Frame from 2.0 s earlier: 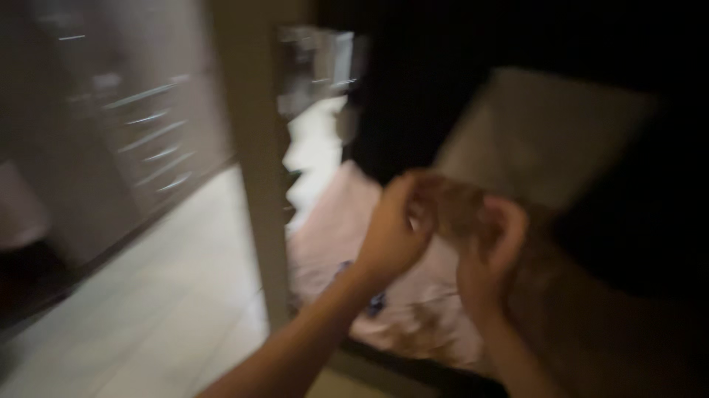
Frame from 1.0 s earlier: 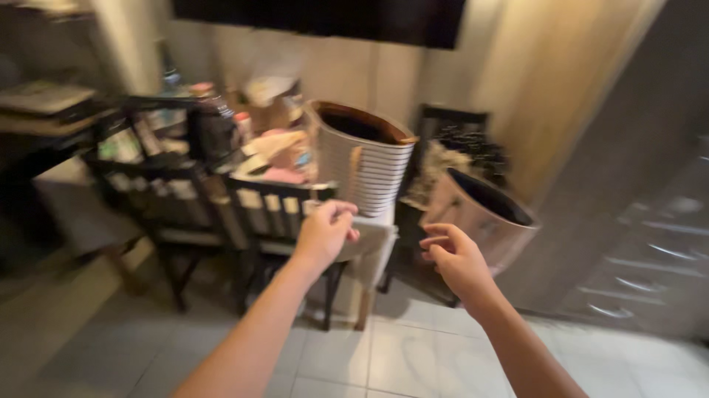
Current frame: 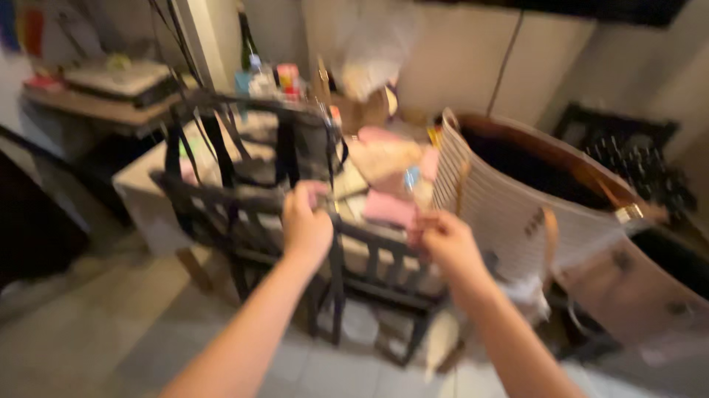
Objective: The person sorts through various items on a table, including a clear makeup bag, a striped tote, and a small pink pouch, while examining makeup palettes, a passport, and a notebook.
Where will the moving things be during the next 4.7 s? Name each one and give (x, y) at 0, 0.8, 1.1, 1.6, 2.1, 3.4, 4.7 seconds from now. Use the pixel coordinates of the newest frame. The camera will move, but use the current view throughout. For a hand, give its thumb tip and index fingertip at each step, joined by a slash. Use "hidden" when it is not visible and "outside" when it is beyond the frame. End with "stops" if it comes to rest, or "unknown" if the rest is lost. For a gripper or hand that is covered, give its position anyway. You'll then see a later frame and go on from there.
clear tote bag with black straps: (257, 149) (267, 135) (276, 144) (267, 159) (264, 153) (254, 112) (254, 112)
small eyeshadow palette: hidden hidden hidden hidden hidden (305, 66) (350, 68)
left hand: (316, 215)/(321, 192) (244, 136)/(250, 121) (218, 104)/(228, 93) (207, 143)/(232, 119) (216, 149)/(240, 121) (299, 54)/(318, 54) (344, 82)/(346, 56)
right hand: (424, 234)/(413, 222) (306, 121)/(299, 102) (300, 132)/(292, 122) (259, 146)/(265, 165) (227, 179)/(223, 170) (295, 86)/(316, 44) (334, 91)/(367, 61)

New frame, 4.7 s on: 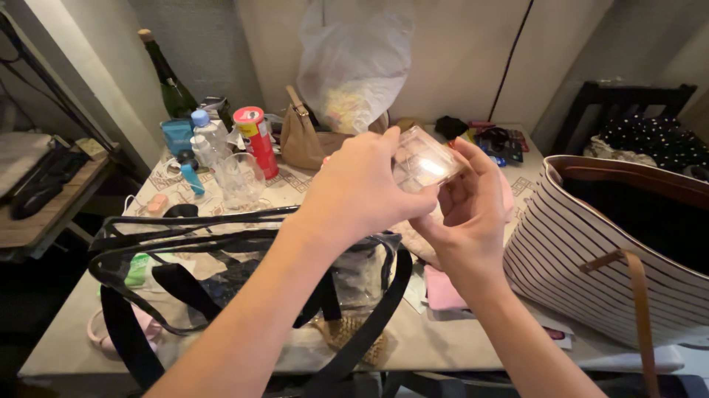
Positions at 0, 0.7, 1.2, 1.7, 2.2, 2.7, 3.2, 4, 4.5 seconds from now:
small eyeshadow palette: (423, 160) (398, 162) (375, 176) (364, 187) (361, 203) (366, 175) (359, 179) (368, 180) (361, 187)
left hand: (430, 195)/(395, 130) (332, 87)/(374, 142) (314, 111)/(360, 162) (320, 115)/(352, 167) (353, 142)/(344, 159) (378, 165)/(342, 176) (367, 146)/(335, 160) (343, 121)/(364, 161) (346, 129)/(346, 166)
right hand: (408, 210)/(452, 142) (406, 198)/(434, 137) (384, 214)/(414, 138) (386, 212)/(384, 166) (481, 142)/(446, 125) (372, 203)/(357, 166) (410, 177)/(401, 145) (377, 210)/(373, 185) (472, 136)/(454, 139)

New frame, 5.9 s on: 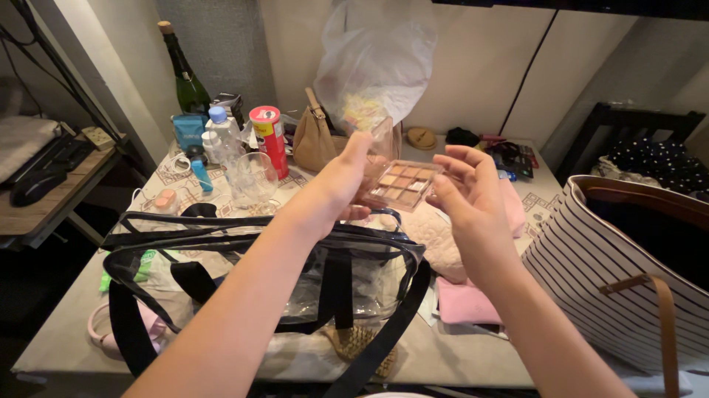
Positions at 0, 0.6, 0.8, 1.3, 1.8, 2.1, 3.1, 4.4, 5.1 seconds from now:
small eyeshadow palette: (403, 185) (403, 193) (400, 195) (396, 194) (387, 185) (392, 184) (405, 182) (409, 182) (411, 185)
left hand: (367, 137)/(388, 171) (368, 131)/(391, 173) (372, 131)/(393, 174) (367, 132)/(380, 169) (401, 174)/(367, 172) (410, 204)/(376, 167) (377, 152)/(400, 174) (414, 221)/(388, 131) (419, 224)/(395, 129)
right hand: (438, 182)/(451, 151) (431, 206)/(448, 177) (411, 213)/(424, 187) (478, 160)/(475, 154) (454, 167)/(466, 150) (388, 232)/(396, 194) (455, 169)/(420, 175) (442, 189)/(429, 195) (449, 195)/(423, 195)

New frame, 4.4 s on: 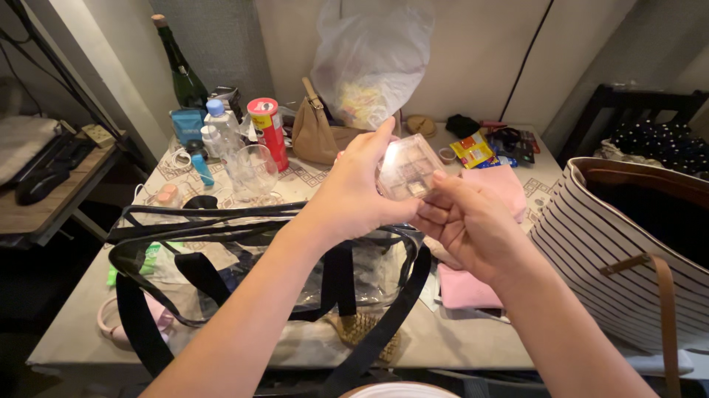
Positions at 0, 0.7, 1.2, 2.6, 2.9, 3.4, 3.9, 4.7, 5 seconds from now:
small eyeshadow palette: (410, 169) (412, 172) (505, 184) (501, 167) (409, 109) (395, 70) (530, 15) (580, 17) (466, 66)
white plastic shopping bag: (371, 66) (371, 66) (371, 66) (371, 66) (371, 66) (374, 72) (427, 58) (449, 121) (357, 136)
left hand: (415, 207)/(388, 118) (420, 211)/(395, 115) (335, 169)/(330, 156) (406, 155)/(407, 141) (311, 161)/(311, 150) (274, 164)/(277, 153) (344, 116)/(332, 99) (348, 111)/(354, 134) (235, 86)/(261, 96)
right hand: (443, 176)/(430, 183) (451, 182)/(424, 183) (527, 199)/(511, 197) (523, 172)/(512, 167) (423, 106)/(415, 105) (403, 69)/(396, 67) (528, 35)/(516, 16) (570, 37)/(568, 28) (472, 79)/(461, 65)

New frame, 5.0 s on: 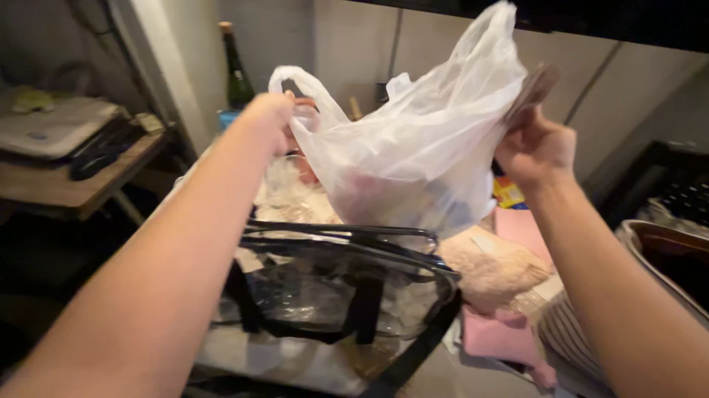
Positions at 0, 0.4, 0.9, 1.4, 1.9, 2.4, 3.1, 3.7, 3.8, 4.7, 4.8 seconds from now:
clear tote bag with black straps: (310, 293) (310, 293) (310, 293) (310, 293) (310, 293) (310, 293) (301, 268) (300, 274) stops
small eyeshadow palette: (530, 96) (409, 164) (296, 174) hidden hidden hidden hidden hidden hidden hidden hidden
white plastic shopping bag: (404, 155) (311, 185) (285, 185) (263, 183) (260, 170) (247, 171) (222, 176) stops
clear plastic cup: (284, 179) (286, 173) (289, 165) (291, 157) (313, 149) (332, 142) (329, 154) stops
small crumpled clear plastic wrapper: hidden hidden hidden hidden hidden hidden hidden hidden hidden (356, 286) (336, 279)
left hand: (289, 93)/(312, 105) (232, 124)/(241, 127) (233, 158)/(240, 136) (212, 191)/(232, 165) (214, 139)/(226, 117) (213, 129)/(235, 123) (256, 226)/(254, 213) (256, 273)/(276, 200) (258, 285)/(279, 196) (268, 292)/(279, 198) (272, 288)/(280, 196)
right hand: (534, 109)/(524, 94) (424, 166)/(414, 163) (312, 167)/(295, 157) (283, 163)/(286, 140) (315, 158)/(315, 146) (325, 152)/(332, 118) (345, 228)/(334, 223) (357, 340)/(321, 319) (358, 348)/(320, 326) (367, 290)/(370, 290) (345, 278)/(346, 283)

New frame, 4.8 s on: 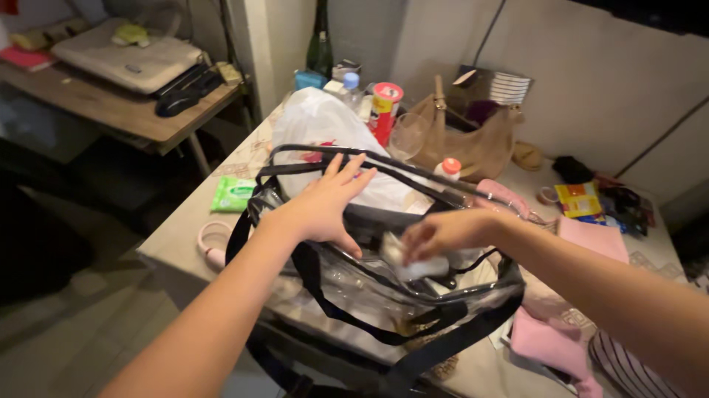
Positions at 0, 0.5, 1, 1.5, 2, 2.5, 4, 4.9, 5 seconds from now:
clear tote bag with black straps: (377, 249) (388, 257) (388, 257) (388, 257) (388, 257) (388, 257) (380, 255) (355, 253) (354, 251)
small crumpled clear plastic wrapper: (410, 260) (459, 168) (485, 157) (488, 150) (460, 159) hidden hidden hidden hidden
left hand: (355, 259)/(373, 170) (449, 212)/(450, 186) (432, 173)/(429, 166) (485, 170)/(485, 165) (456, 191)/(461, 153) (339, 144)/(340, 120) (362, 328)/(388, 255) (379, 274)/(384, 274) (399, 272)/(398, 274)
right hand: (421, 261)/(417, 266) (506, 151)/(477, 133) (529, 168)/(535, 127) (525, 184)/(533, 185) (465, 210)/(461, 178) (373, 152)/(370, 140) (474, 265)/(444, 214) (479, 307)/(452, 216) (475, 303)/(452, 215)

